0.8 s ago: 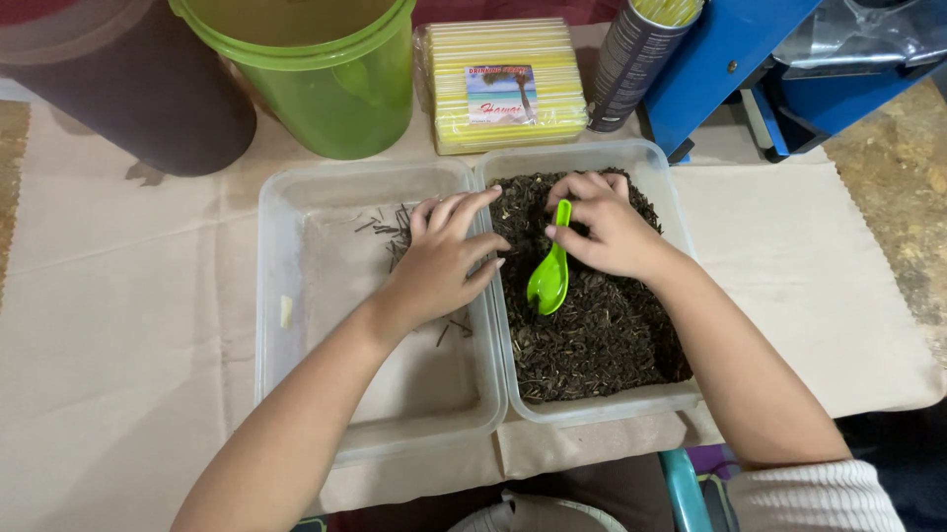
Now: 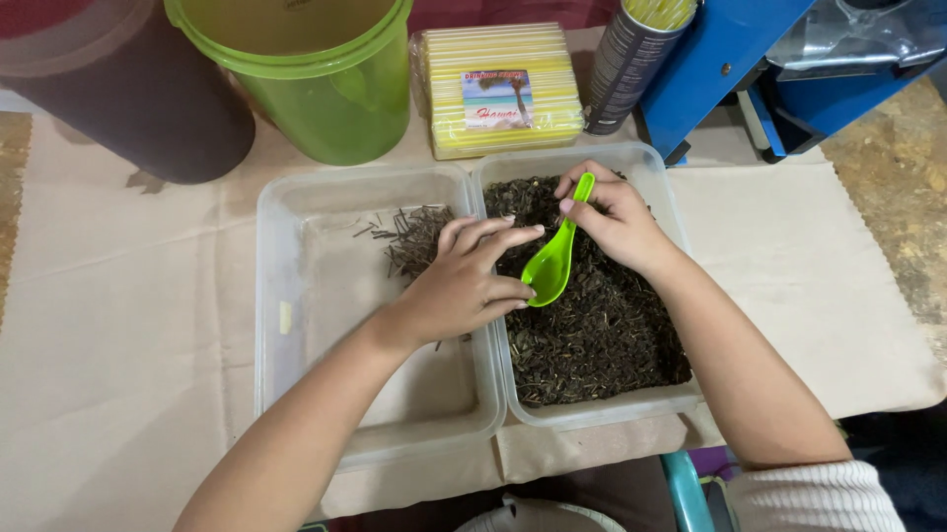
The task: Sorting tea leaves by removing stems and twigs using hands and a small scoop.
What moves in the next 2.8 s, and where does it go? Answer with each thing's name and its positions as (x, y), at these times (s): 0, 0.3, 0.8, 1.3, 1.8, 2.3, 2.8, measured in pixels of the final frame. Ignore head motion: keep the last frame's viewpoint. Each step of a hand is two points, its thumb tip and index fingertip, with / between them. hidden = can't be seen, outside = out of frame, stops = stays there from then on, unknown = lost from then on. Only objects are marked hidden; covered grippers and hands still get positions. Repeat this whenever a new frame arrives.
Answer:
green plastic scoop: (555, 254) (553, 237) (546, 210) (592, 231) (585, 245) (567, 242) (551, 249)
left hand: (526, 303)/(531, 294) (522, 284)/(523, 283) (463, 248)/(468, 222) (495, 266)/(498, 243) (495, 265)/(496, 247) (499, 270)/(507, 255) (522, 284)/(531, 271)
right hand: (564, 204)/(565, 218) (568, 196)/(567, 203) (563, 208)/(560, 198) (585, 203)/(595, 202) (577, 227)/(589, 221) (564, 207)/(571, 209) (553, 210)/(553, 215)

